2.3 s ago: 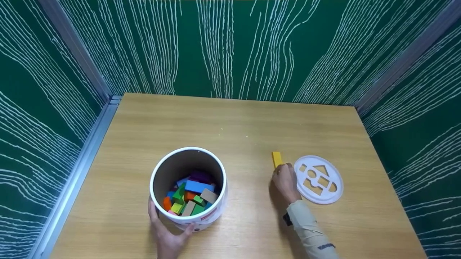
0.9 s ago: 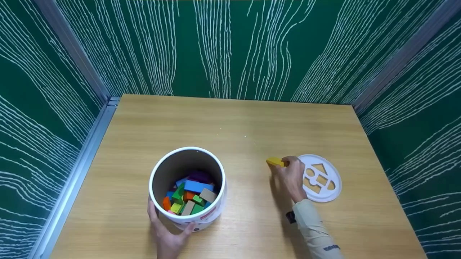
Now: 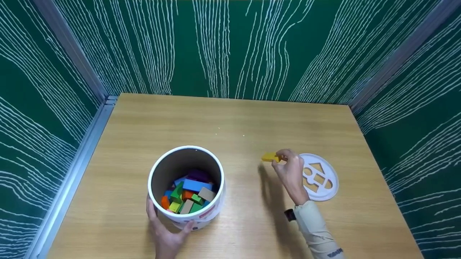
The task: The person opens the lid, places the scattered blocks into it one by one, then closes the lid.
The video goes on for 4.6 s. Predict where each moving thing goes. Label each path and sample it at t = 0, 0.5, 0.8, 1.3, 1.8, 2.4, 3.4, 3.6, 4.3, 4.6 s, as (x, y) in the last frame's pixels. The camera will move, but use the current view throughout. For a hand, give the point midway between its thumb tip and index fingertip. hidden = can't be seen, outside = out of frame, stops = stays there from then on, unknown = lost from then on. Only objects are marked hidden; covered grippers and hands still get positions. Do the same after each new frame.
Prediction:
yellow rectangular block: (271, 158) (266, 154) (261, 153) (251, 156) (239, 164) (216, 174) (206, 195) (199, 208) stops
right hand: (284, 156) (279, 152) (275, 152) (266, 157) (254, 166) (228, 175) (211, 182) (213, 183) (238, 180) (246, 180)

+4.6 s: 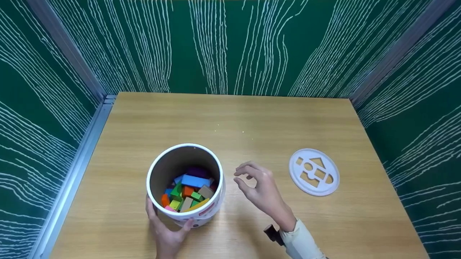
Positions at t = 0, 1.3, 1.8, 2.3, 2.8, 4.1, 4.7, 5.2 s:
white shape-sorter lid: (314, 172) (315, 171) (316, 173) (308, 179) (296, 166) (201, 168) (188, 176) (185, 179)
right hand: (245, 176) (317, 182) (339, 192) (340, 196) (320, 170) (233, 194) (224, 195) (223, 183)

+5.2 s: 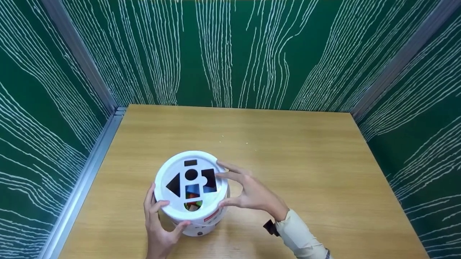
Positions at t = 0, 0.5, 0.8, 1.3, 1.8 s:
white shape-sorter lid: (191, 184) (191, 185) (191, 185) (194, 183) (235, 135)
white toy block bucket: (192, 196) (193, 196) (192, 196) (196, 194) (236, 152)
left hand: (188, 206) (186, 207) (184, 208) (201, 202) (234, 159)
right hand: (227, 189) (235, 185) (239, 180) (205, 166) (248, 116)

